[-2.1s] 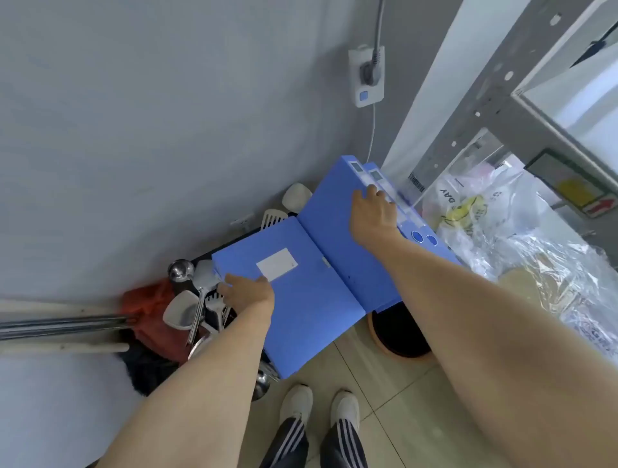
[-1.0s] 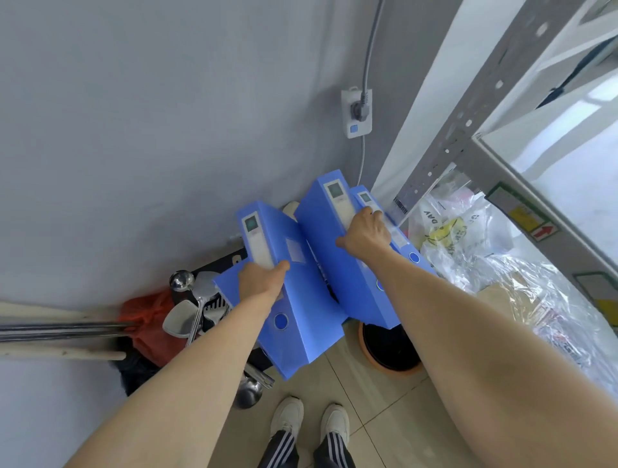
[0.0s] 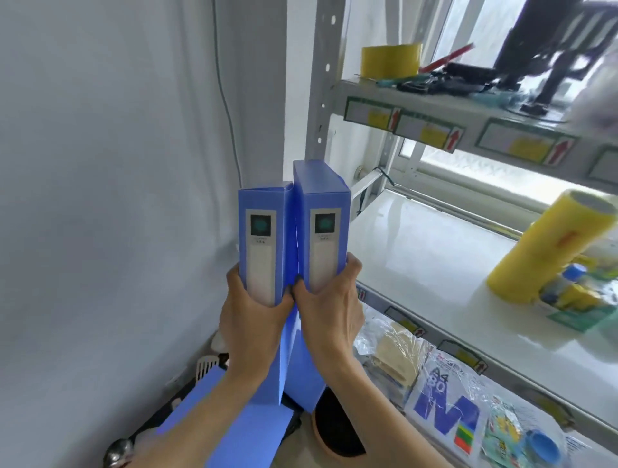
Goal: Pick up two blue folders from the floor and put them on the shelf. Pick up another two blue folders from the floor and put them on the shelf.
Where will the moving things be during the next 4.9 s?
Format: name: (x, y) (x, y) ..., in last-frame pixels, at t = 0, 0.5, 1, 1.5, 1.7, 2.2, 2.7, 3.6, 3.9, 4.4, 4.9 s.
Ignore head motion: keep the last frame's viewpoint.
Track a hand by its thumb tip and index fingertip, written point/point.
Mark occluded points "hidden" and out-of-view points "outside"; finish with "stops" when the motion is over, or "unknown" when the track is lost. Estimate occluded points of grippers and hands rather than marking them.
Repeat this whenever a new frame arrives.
blue box folder with green emblem: (266, 275) (365, 213) (377, 201) (373, 199) (360, 204) stops
blue box folder with green emblem: (322, 256) (417, 227) (417, 212) (408, 210) (395, 217) (401, 211) stops
thin blue folder with red emblem: (237, 429) (237, 429) (237, 429) (237, 429) (237, 429) (237, 429) (237, 429) (232, 398) (236, 381) (235, 357) (294, 353)
blue box folder with green emblem: (304, 376) (304, 376) (304, 376) (304, 376) (304, 376) (304, 376) (304, 376) (270, 341) (266, 342) (263, 336) (361, 383)
left hand: (296, 280)/(251, 264) (378, 250)/(346, 224) (394, 211)/(368, 188) (388, 219)/(364, 192) (377, 230)/(346, 194) (315, 258)/(307, 248) (229, 383)/(209, 397) (219, 430)/(211, 456) (228, 402)/(222, 412) (243, 350)/(232, 355) (304, 331)/(282, 308)
right hand: (301, 277)/(336, 256) (379, 246)/(424, 240) (392, 213)/(426, 206) (382, 224)/(423, 213) (374, 236)/(418, 229) (332, 277)/(343, 268) (298, 336)/(298, 325) (288, 339)/(302, 318) (279, 352)/(287, 327) (271, 336)/(290, 320) (308, 325)/(335, 306)

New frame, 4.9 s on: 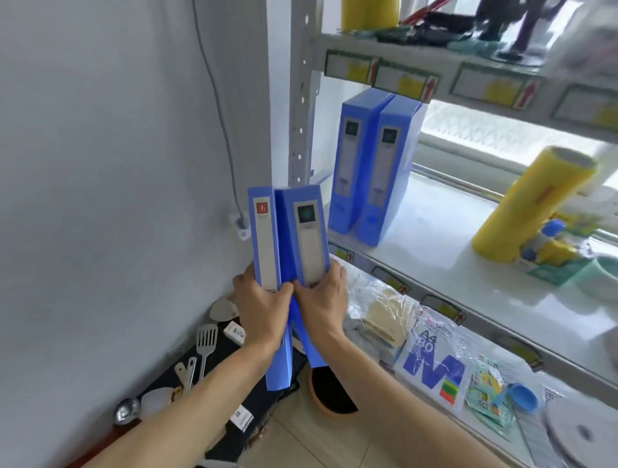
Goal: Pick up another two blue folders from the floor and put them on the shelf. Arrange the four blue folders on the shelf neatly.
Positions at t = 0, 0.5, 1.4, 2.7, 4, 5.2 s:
blue box folder with green emblem: (353, 159) (353, 159) (353, 159) (353, 159) (364, 174) (363, 171)
thin blue folder with red emblem: (268, 280) (459, 282) (430, 194) (419, 197) stops
blue box folder with green emblem: (309, 270) (500, 280) (472, 201) (449, 207) (446, 205) (444, 198)
left hand: (288, 281)/(268, 261) (444, 325)/(428, 286) (434, 206)/(422, 182) (396, 242)/(386, 229) (373, 211)/(364, 191) (374, 195)/(370, 177)
right hand: (293, 277)/(319, 261) (440, 312)/(508, 303) (438, 208)/(475, 204) (405, 248)/(446, 233) (401, 235)/(421, 224) (411, 218)/(439, 203)

